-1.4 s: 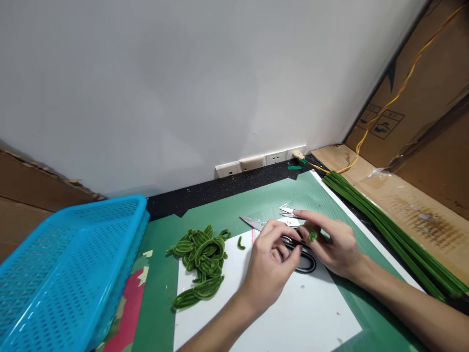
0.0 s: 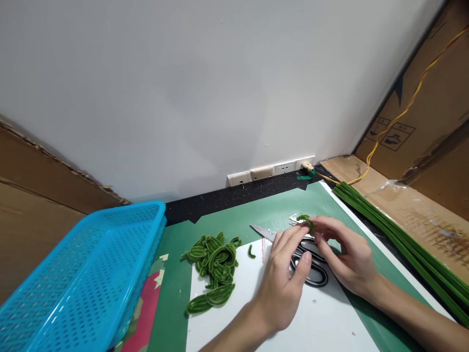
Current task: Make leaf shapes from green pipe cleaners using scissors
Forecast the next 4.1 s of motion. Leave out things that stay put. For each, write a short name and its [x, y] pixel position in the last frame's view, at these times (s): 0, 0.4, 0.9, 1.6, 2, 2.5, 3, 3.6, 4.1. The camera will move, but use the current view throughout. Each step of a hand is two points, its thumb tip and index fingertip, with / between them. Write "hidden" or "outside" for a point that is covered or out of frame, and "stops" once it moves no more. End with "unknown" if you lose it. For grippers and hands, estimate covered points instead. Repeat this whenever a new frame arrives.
green pipe cleaner leaf: [306, 223] [297, 231] [299, 237] [297, 239] [300, 242] [302, 245] [301, 245] [295, 236] [294, 237]
left hand: [311, 253]/[313, 228] [299, 239]/[300, 242] [297, 237]/[299, 243] [296, 237]/[295, 244] [303, 243]/[301, 251] [306, 248]/[303, 259] [305, 245]/[303, 255] [300, 241]/[297, 246] [300, 243]/[298, 250]
right hand: [319, 237]/[310, 222] [313, 243]/[298, 235] [310, 245]/[300, 231] [305, 241]/[300, 230] [305, 240]/[302, 231] [308, 244]/[305, 239] [309, 242]/[304, 238] [305, 245]/[301, 237] [304, 249]/[301, 244]

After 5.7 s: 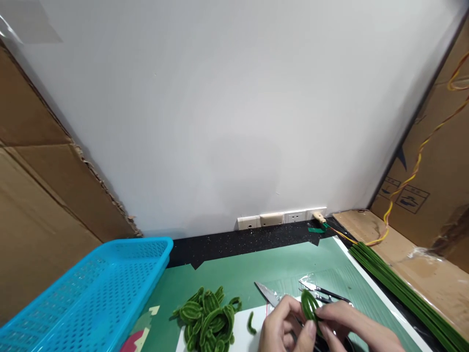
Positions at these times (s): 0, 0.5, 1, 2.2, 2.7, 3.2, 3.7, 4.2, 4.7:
green pipe cleaner leaf: hidden hidden [313, 312] [326, 311] [322, 311] [327, 328] [328, 333] [334, 325] [327, 313]

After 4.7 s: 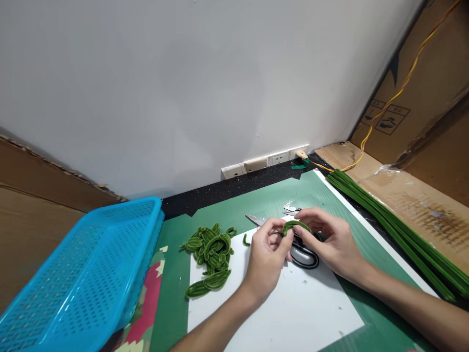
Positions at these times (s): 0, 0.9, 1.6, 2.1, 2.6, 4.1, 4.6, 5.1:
green pipe cleaner leaf: [295, 226] [286, 229] [284, 229] [287, 223] [293, 227] [299, 236] [298, 236] [296, 239]
left hand: [296, 228]/[291, 231] [289, 225]/[291, 231] [288, 223]/[288, 235] [290, 226]/[291, 221] [285, 224]/[294, 222] [308, 243]/[309, 248] [307, 247]/[300, 251] [305, 244]/[300, 267]
right hand: [297, 228]/[296, 221] [292, 245]/[289, 234] [294, 238]/[290, 234] [302, 231]/[294, 224] [306, 225]/[299, 220] [302, 235]/[299, 235] [305, 240]/[300, 240] [308, 238]/[302, 242]

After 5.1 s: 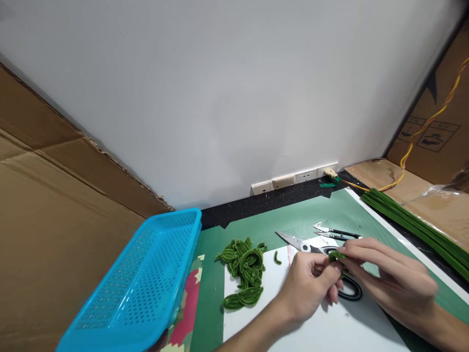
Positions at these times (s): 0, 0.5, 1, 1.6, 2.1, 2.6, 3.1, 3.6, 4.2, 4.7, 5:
green pipe cleaner leaf: [336, 256] [336, 266] [335, 264] [337, 264] [337, 262] [335, 263] [337, 254] [325, 241] hidden hidden hidden
left hand: [347, 262]/[341, 288] [353, 268]/[339, 281] [348, 272]/[340, 289] [346, 272]/[340, 294] [342, 274]/[341, 295] [342, 274]/[338, 298] [339, 260]/[346, 300] [348, 280]/[350, 303] [338, 271]/[340, 291] [337, 265]/[339, 290] [335, 258]/[337, 286]
right hand: [350, 257]/[344, 260] [351, 261]/[340, 266] [347, 263]/[339, 261] [343, 262]/[338, 263] [343, 261]/[336, 261] [345, 261]/[336, 265] [342, 253]/[338, 251] [333, 248]/[320, 239] [296, 246]/[289, 249] unknown

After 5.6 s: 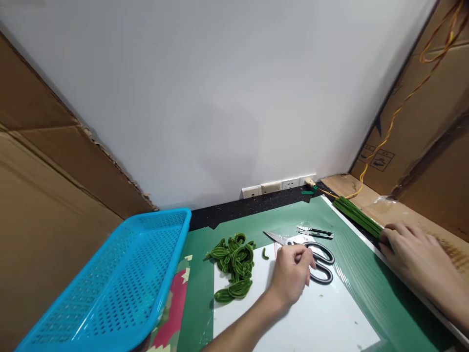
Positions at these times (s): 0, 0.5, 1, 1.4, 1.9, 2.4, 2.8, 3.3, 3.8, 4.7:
long green pipe cleaner: hidden hidden hidden hidden [377, 221] [308, 239] [311, 232] [311, 220] [319, 215] [316, 221]
left hand: [312, 247]/[314, 270] [311, 245]/[313, 268] [311, 244]/[312, 268] [308, 243]/[311, 267] [295, 231]/[314, 253] [310, 238]/[314, 241] [305, 234]/[311, 255] [305, 232]/[326, 248] [309, 239]/[328, 254] [301, 229]/[302, 247]
right hand: [381, 237]/[384, 245] [386, 231]/[381, 233] [380, 229]/[383, 235] [384, 228]/[391, 235] [363, 217]/[371, 223] [308, 232]/[302, 232] [312, 233]/[308, 232] [310, 221]/[308, 226] [321, 213]/[318, 224] [318, 220]/[319, 231]

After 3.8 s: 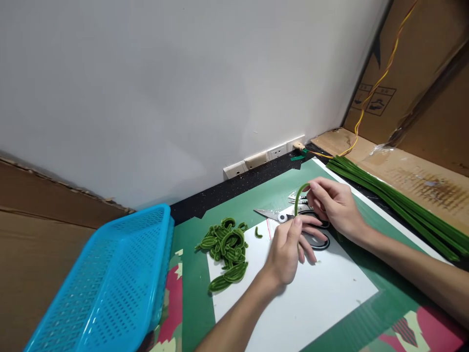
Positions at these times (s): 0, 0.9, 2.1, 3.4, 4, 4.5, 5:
long green pipe cleaner: [306, 185] [304, 193] [316, 179] [327, 175] [338, 188] [322, 214] [321, 234]
left hand: [298, 214]/[320, 223] [287, 206]/[291, 223] [299, 213]/[311, 226] [302, 210]/[305, 210] [291, 205]/[293, 208] [288, 206]/[274, 201] [304, 211]/[293, 215]
right hand: [308, 183]/[306, 195] [305, 192]/[308, 202] [315, 192]/[311, 187] [313, 180]/[320, 185] [312, 186]/[314, 187] [299, 213]/[296, 213] [300, 212]/[298, 223]

